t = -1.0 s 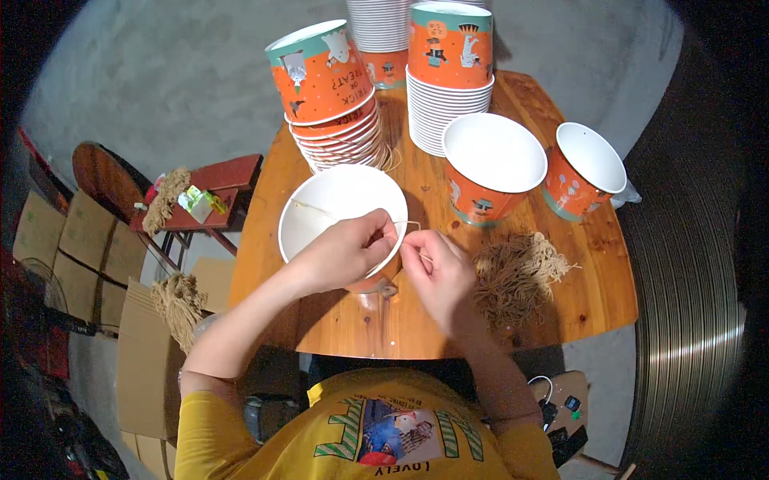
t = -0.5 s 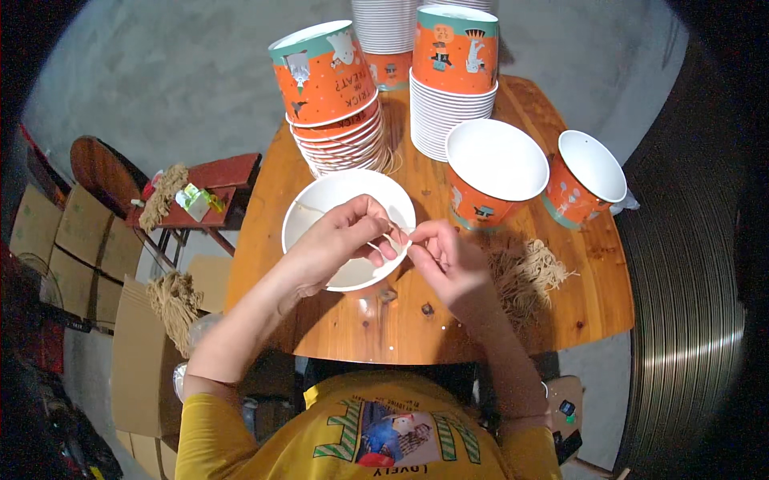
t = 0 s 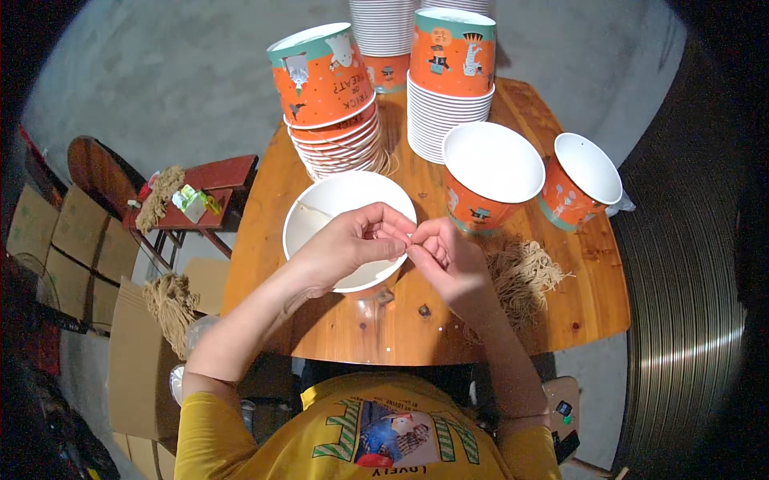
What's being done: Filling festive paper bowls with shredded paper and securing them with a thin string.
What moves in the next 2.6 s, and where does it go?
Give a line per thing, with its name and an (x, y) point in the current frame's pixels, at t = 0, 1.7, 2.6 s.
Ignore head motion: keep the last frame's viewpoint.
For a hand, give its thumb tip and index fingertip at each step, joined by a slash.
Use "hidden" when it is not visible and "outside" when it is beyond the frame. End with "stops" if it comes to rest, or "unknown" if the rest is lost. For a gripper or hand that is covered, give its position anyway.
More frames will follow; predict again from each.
thin beige string: (406, 241) (398, 232) (418, 225)
left hand: (404, 249)/(409, 228) (390, 232)/(386, 222) (403, 224)/(403, 229)
right hand: (413, 252)/(419, 241) (402, 243)/(409, 244) (433, 252)/(436, 244)

